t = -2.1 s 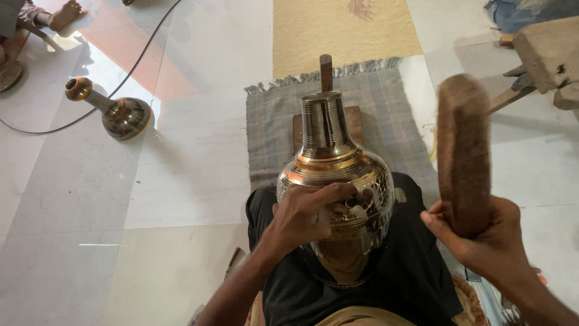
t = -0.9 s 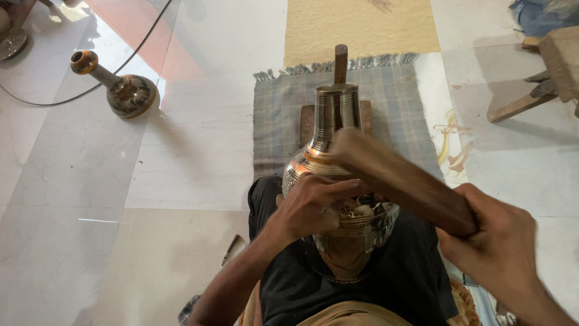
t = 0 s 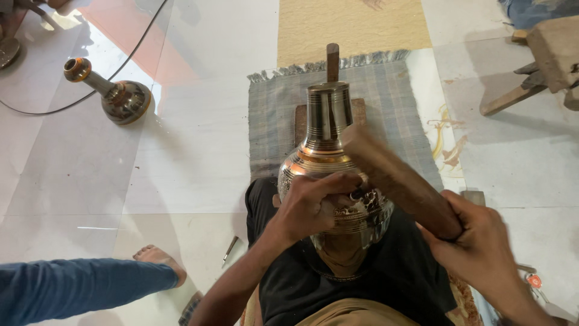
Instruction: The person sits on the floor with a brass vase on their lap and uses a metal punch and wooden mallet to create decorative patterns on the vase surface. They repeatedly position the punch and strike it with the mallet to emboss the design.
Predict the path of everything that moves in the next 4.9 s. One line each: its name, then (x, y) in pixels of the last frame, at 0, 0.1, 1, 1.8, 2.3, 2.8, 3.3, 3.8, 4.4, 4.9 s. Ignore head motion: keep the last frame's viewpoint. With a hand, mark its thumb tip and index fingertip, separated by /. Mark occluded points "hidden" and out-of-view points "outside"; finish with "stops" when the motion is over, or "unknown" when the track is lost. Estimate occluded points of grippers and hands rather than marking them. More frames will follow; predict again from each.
wooden mallet stick: (403, 184) (416, 176) (471, 157) (397, 182) (426, 187) (454, 201) (423, 202) (430, 159) (410, 160) (387, 174)
metal punch with dark handle: (359, 193) (371, 194) (372, 193) (373, 200) (374, 204) (356, 180) (361, 198) (374, 194) (371, 186) (360, 191)
wide-necked engraved brass vase: (335, 174) (337, 173) (336, 177) (335, 176) (332, 175) (334, 168) (337, 168) (342, 169) stops
left hand: (334, 201)/(360, 179) (335, 204)/(362, 184) (334, 208)/(362, 183) (337, 210)/(361, 184) (335, 214)/(364, 188) (336, 194)/(348, 171) (332, 203)/(363, 179) (331, 205)/(366, 178) (331, 194)/(361, 171) (325, 197)/(355, 170)
right hand: (421, 230)/(428, 212) (415, 225)/(420, 208) (432, 222)/(441, 215) (440, 221)/(449, 213) (456, 237)/(462, 223) (427, 251)/(439, 234) (478, 258)/(484, 238) (461, 230)/(463, 210) (445, 228)/(452, 211) (452, 216)/(452, 193)

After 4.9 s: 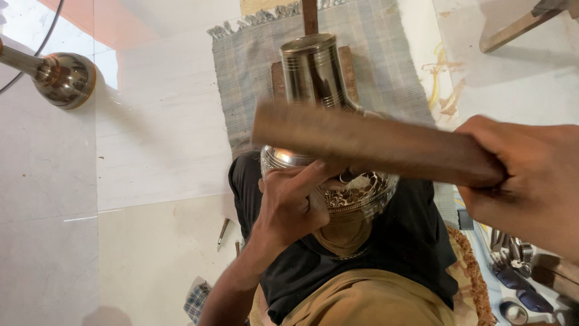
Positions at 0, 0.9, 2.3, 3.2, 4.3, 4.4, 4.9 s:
wooden mallet stick: (378, 145) (404, 125) (390, 115) (354, 141) (365, 121) (388, 72) (370, 128)
metal punch with dark handle: (350, 175) (365, 170) (345, 160) (337, 173) (342, 161) (344, 158) (345, 165)
wide-necked engraved brass vase: (327, 148) (329, 149) (326, 157) (327, 158) (327, 158) (326, 158) (329, 162)
left hand: (310, 185)/(342, 152) (312, 190)/(347, 161) (316, 173)/(330, 148) (313, 180)/(329, 155) (314, 175)/(332, 147) (315, 174)/(332, 146) (316, 179)/(337, 147)
right hand: (454, 188)/(454, 162) (451, 196)/(447, 170) (420, 182)/(436, 167) (445, 173)/(432, 149) (435, 168)/(436, 143) (435, 168)/(436, 144) (438, 172)/(443, 148)

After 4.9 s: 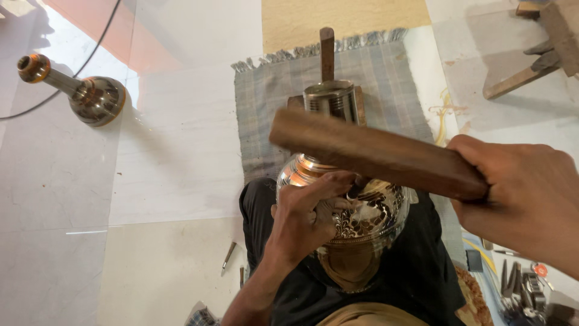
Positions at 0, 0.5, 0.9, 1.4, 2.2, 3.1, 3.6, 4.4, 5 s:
wooden mallet stick: (380, 156) (403, 106) (370, 146) (349, 151) (323, 119) (339, 144) (337, 105) (331, 135) (380, 144)
metal punch with dark handle: (356, 187) (358, 182) (341, 180) (332, 184) (339, 175) (336, 178) (337, 170) (333, 172) (349, 179)
left hand: (329, 199)/(350, 171) (324, 193)/(351, 169) (324, 189)/(340, 168) (322, 188)/(326, 168) (320, 189)/(326, 164) (326, 183)/(332, 168) (325, 182)/(332, 169) (324, 177)/(333, 158) (336, 185)/(344, 166)
right hand: (443, 200)/(448, 178) (437, 196)/(441, 176) (435, 199)/(430, 177) (447, 173)/(430, 151) (422, 168)/(410, 141) (417, 166)/(419, 147) (427, 171)/(423, 154) (434, 172)/(418, 151) (404, 200)/(409, 180)

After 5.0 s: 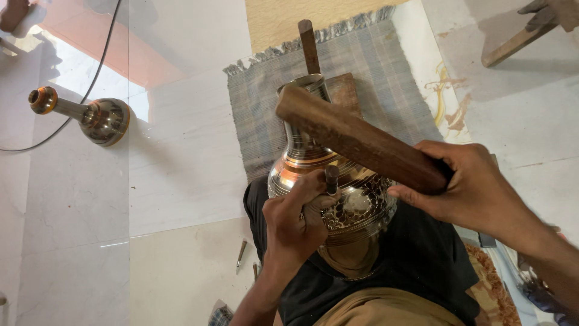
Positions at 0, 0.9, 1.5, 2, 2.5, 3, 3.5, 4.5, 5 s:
wooden mallet stick: (365, 140) (390, 152) (389, 154) (373, 165) (374, 166) (375, 145) (414, 150) (509, 159) (507, 187)
metal punch with dark handle: (332, 181) (332, 182) (333, 182) (336, 189) (338, 191) (335, 177) (358, 181) (374, 192) (376, 197)
wide-necked engraved brass vase: (330, 177) (333, 172) (333, 171) (331, 173) (330, 176) (330, 177) (327, 178) (318, 179) (318, 178)
left hand: (320, 188)/(325, 169) (313, 191)/(325, 170) (311, 199)/(327, 175) (311, 199)/(330, 174) (308, 192)/(331, 174) (311, 189)/(326, 163) (317, 189)/(349, 171) (331, 195)/(366, 175) (335, 195)/(368, 185)
right hand: (392, 195)/(399, 174) (474, 188)/(462, 169) (465, 198)/(460, 175) (443, 204)/(448, 177) (440, 203)/(447, 186) (436, 173)/(433, 158) (416, 210)/(429, 196) (465, 225)/(471, 220) (494, 245)/(500, 235)

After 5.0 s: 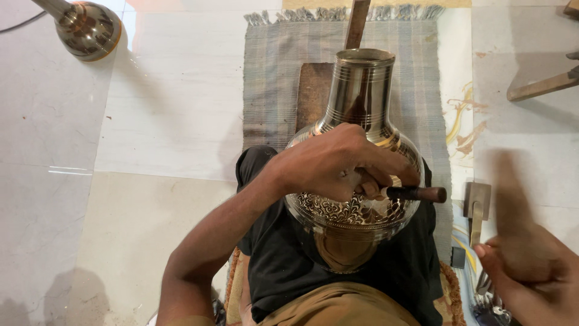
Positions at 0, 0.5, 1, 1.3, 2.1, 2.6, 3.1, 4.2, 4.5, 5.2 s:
wooden mallet stick: (516, 216) (488, 236) (517, 224) (504, 233) (463, 206) (460, 198) (485, 185) (464, 211) (495, 210) (496, 242)
metal punch with dark handle: (413, 194) (410, 200) (420, 193) (412, 191) (393, 166) (389, 170) (396, 165) (392, 178) (403, 176) (401, 185)
wide-necked engraved brass vase: (354, 159) (355, 162) (364, 159) (368, 154) (386, 155) (386, 153) (385, 154) (368, 160) (367, 160) (360, 164)
left hand: (366, 182)/(409, 180) (365, 186)/(413, 185) (363, 176)/(416, 180) (359, 167)/(406, 176) (363, 167)/(396, 150) (358, 171)/(393, 151) (355, 178)/(394, 154) (348, 194)/(392, 162) (346, 193)/(396, 156) (346, 179)/(396, 170)
right hand: (486, 265)/(496, 258) (478, 270)/(485, 263) (470, 262)/(483, 259) (476, 261)/(484, 257) (453, 250)/(481, 206) (494, 243)/(501, 193) (495, 240)/(496, 195) (492, 256)/(498, 209) (492, 264)/(506, 218) (485, 277)/(489, 251)

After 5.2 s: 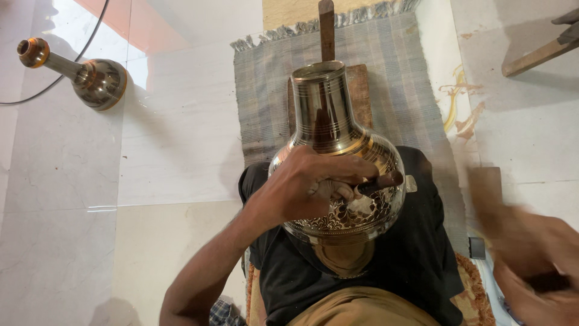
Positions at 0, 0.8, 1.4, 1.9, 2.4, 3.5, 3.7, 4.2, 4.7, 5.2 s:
wooden mallet stick: (507, 226) (470, 173) (444, 218) (415, 222) (398, 221) (411, 219) (409, 218) (412, 214) (401, 210) (407, 198)
metal punch with dark handle: (378, 184) (370, 166) (336, 198) (347, 205) (325, 236) hidden hidden hidden hidden hidden
wide-necked engraved brass vase: (335, 168) (336, 165) (345, 166) (349, 159) (344, 160) (346, 164) (343, 161) (343, 163) stops
left hand: (325, 185)/(369, 170) (325, 176)/(358, 154) (345, 213)/(334, 184) (335, 217)/(339, 195) (338, 218)/(332, 223) (335, 226)/(341, 210) (335, 223)/(341, 215) (337, 226)/(342, 219) (329, 221)/(334, 197) (333, 225)/(337, 198)
right hand: (501, 266)/(500, 237) (500, 215)/(502, 164) (427, 261)/(452, 207) (447, 264)/(456, 221) (483, 263)/(441, 213) (483, 260)/(445, 203) (493, 260)/(453, 204) (497, 261)/(458, 206) (492, 265)/(466, 200) (485, 246)/(444, 189)

